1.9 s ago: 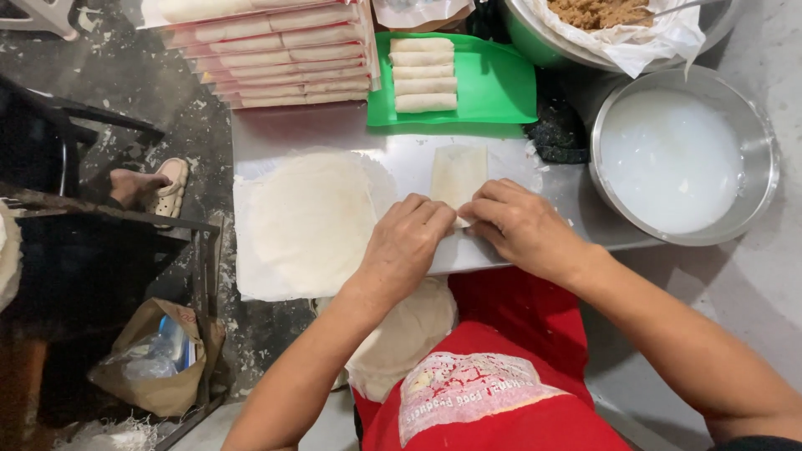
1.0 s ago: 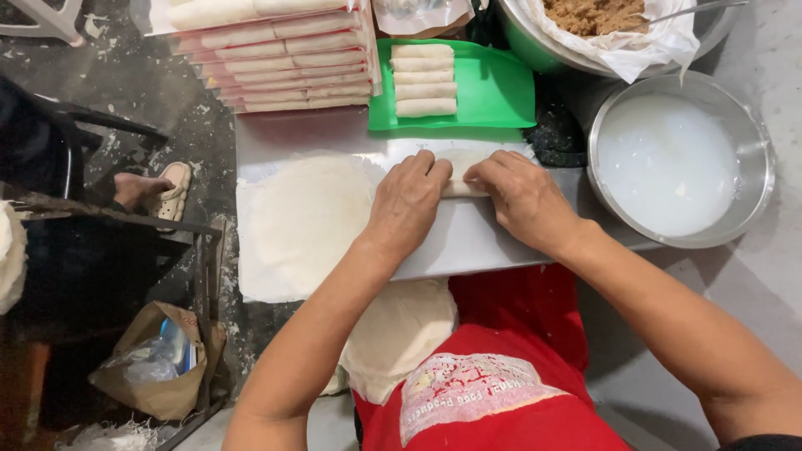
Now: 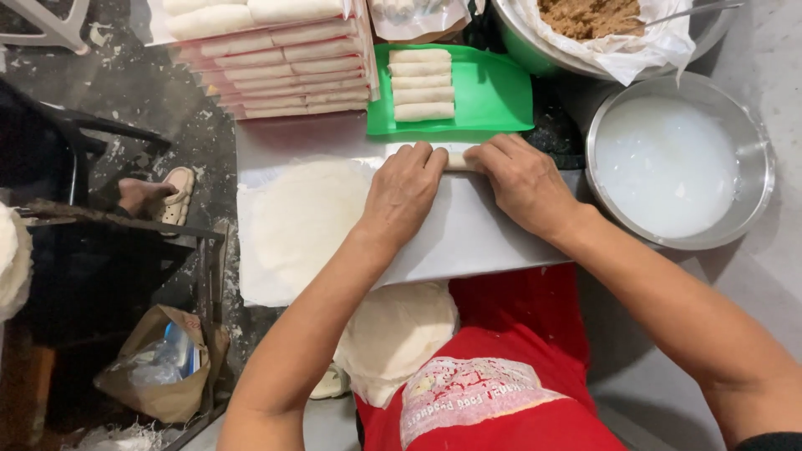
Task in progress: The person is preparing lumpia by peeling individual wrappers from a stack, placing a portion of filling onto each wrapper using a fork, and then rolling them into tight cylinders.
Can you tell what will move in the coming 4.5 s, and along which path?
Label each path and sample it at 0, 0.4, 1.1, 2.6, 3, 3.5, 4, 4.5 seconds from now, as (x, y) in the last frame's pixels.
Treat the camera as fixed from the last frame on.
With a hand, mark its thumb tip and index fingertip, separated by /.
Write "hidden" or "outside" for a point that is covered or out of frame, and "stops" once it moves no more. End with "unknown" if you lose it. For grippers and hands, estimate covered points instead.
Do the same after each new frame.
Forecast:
rolled lumpia: (457, 160) (459, 149) (420, 119) (407, 118) stops
round lumpia wrapper: (307, 228) (307, 228) (307, 228) (307, 228) (307, 228) (293, 232) (318, 240) (326, 228)
left hand: (433, 165)/(434, 167) (450, 160)/(438, 146) (401, 122)/(400, 109) (378, 136)/(379, 134) (339, 144)/(336, 128) (318, 311)/(299, 285) (373, 304)/(354, 269) (379, 273)/(369, 246)
right hand: (477, 163)/(470, 160) (469, 159)/(471, 145) (441, 117)/(438, 113) (427, 115)/(436, 57) (443, 120)/(450, 79) (343, 270)/(354, 272) (371, 266)/(372, 270) (383, 277)/(379, 243)

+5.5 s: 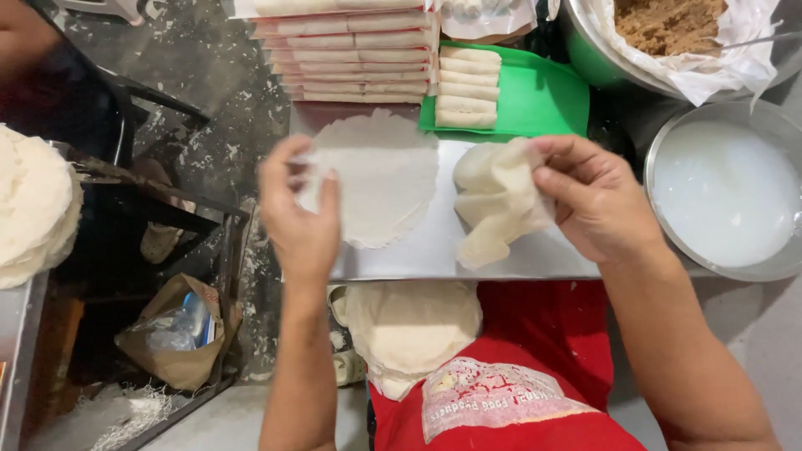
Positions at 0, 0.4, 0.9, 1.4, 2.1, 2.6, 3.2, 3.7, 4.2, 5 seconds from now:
round lumpia wrapper: (499, 198) (477, 218) (488, 203) (494, 211) (519, 219) (491, 209) (482, 207) (511, 225) stops
round lumpia wrapper: (499, 198) (477, 218) (391, 170) (367, 169) (357, 170) stops
metal fork: (758, 41) (758, 41) (758, 41) (758, 41) (758, 41) (758, 41) (758, 41) (717, 39) (717, 6) (753, 1)
left hand: (337, 174)/(312, 143) (480, 227)/(463, 212) (337, 161)/(340, 161) (367, 178)/(355, 151) (520, 276)/(505, 238) (477, 263)/(498, 266) (480, 268)/(493, 277) (491, 268)/(493, 280) (486, 270)/(493, 282) (484, 268)/(492, 282)
right hand: (537, 171)/(533, 146) (483, 206)/(488, 184) (523, 169)/(522, 158) (565, 185)/(576, 151) (640, 228)/(660, 211) (478, 227)/(494, 177) (471, 221)/(485, 161) (745, 49)/(722, 57) outside outside/(787, 0)

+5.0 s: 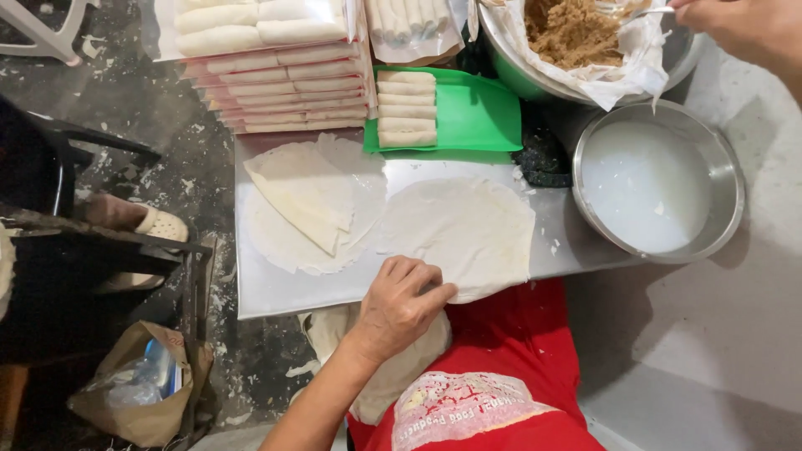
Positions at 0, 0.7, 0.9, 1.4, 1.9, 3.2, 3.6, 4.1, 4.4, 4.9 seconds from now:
round lumpia wrapper: (459, 237) (459, 237) (458, 233) (458, 231) (457, 231) (462, 230) (468, 222) (458, 224) (459, 222) (460, 218)
metal fork: (645, 13) (636, 30) (608, 93) (527, 256) (503, 257) hidden (649, 57) stops
left hand: (438, 277)/(447, 291) (443, 281)/(447, 286) (431, 274)/(442, 288) (440, 278)/(441, 286) (432, 281)/(438, 287) (453, 279)/(441, 274) (442, 219)/(446, 209) (456, 276)/(458, 268) (460, 256)/(459, 252) (454, 247)/(481, 240)
right hand: (681, 9)/(674, 11) (671, 37)/(661, 27) (659, 113)/(640, 128) (585, 265)/(552, 256) (561, 257)/(525, 257) (721, 39)/(709, 52) (491, 207)/(479, 195) (470, 274)/(464, 273) (472, 251)/(472, 255) (511, 242)/(499, 235)

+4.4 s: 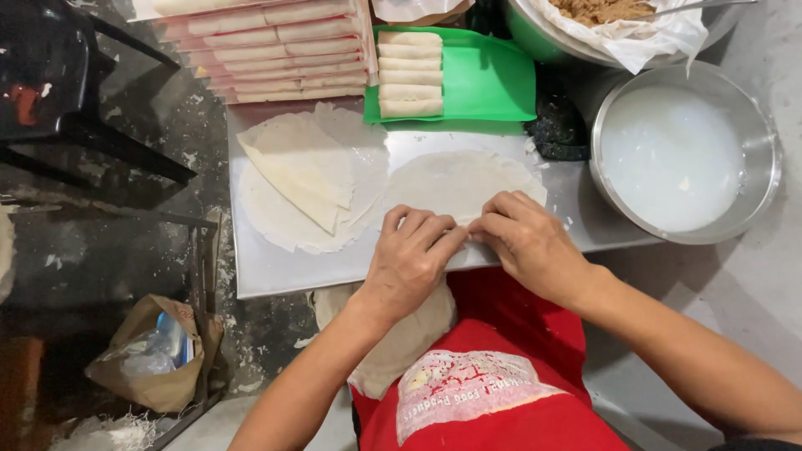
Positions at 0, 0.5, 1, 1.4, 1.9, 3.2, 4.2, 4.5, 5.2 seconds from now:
round lumpia wrapper: (464, 200) (466, 196) (442, 193) (452, 192) (450, 192) (452, 168) (465, 82) (463, 44) (459, 41)
left hand: (464, 237)/(464, 233) (458, 227)/(487, 220) (406, 225)/(421, 224) (449, 237)/(454, 228) (448, 231)/(442, 222) (429, 175)/(427, 174) (417, 118)/(422, 96) (420, 129)/(424, 120) (348, 154)/(356, 135)
right hand: (477, 231)/(477, 235) (519, 221)/(507, 214) (465, 234)/(442, 233) (471, 235)/(461, 221) (460, 223)/(461, 223) (475, 163)/(466, 167) (484, 99)/(488, 83) (486, 52)/(489, 48) (504, 67)/(473, 41)

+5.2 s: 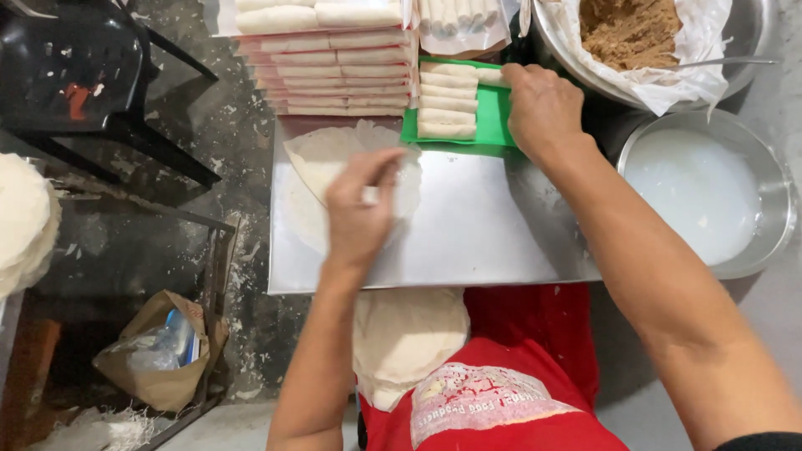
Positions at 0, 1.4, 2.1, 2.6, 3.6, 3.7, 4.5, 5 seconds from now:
round lumpia wrapper: (326, 163) (442, 193) (483, 170) (513, 175) (491, 224) (493, 224) (467, 218) (472, 219)
left hand: (393, 169)/(403, 152) (385, 146)/(403, 137) (456, 167)/(438, 183) (463, 153)/(468, 131) (469, 276)/(484, 284) (480, 277)/(502, 288) (470, 267)/(482, 280) (486, 287)/(484, 284)
right hand: (536, 102)/(508, 78) (456, 166)/(448, 166) (526, 153)/(528, 156) (556, 132)/(549, 132) (622, 228)/(640, 201) (616, 220)/(626, 180) (455, 227)/(469, 175) (476, 251)/(481, 210)

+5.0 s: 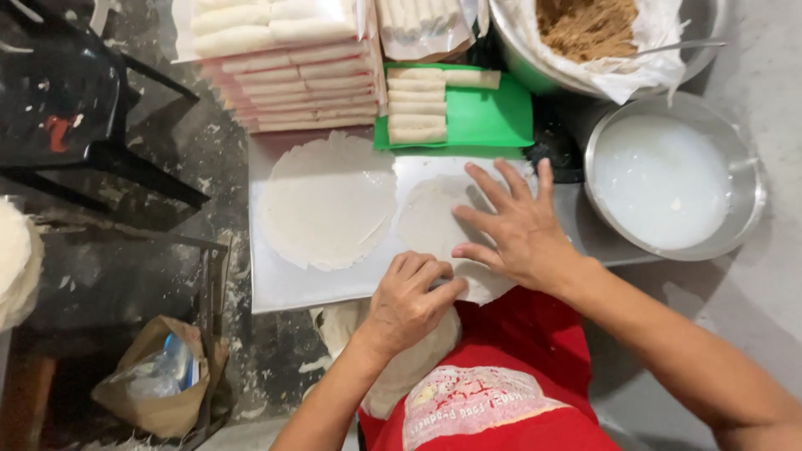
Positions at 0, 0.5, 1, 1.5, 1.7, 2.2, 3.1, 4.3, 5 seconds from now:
round lumpia wrapper: (445, 223) (467, 238) (469, 233) (469, 236) (469, 234) (468, 229) (467, 228) (476, 218) (459, 217)
metal fork: (673, 46) (637, 11) (613, 25) (654, 62) (532, 211) (533, 249) (499, 251) hidden (693, 68)
left hand: (463, 289)/(462, 286) (454, 278)/(459, 291) (452, 278)/(461, 288) (457, 280)/(461, 287) (460, 278)/(463, 285) (458, 282)/(463, 285) (455, 278)/(461, 288) (456, 226)/(454, 223) (464, 262)/(461, 258)
right hand: (454, 254)/(456, 212) (715, 12)/outside (624, 24)/(621, 29) (673, 62)/(662, 62) (584, 228)/(537, 212) (592, 264)/(547, 248) (545, 252)/(513, 249) unknown

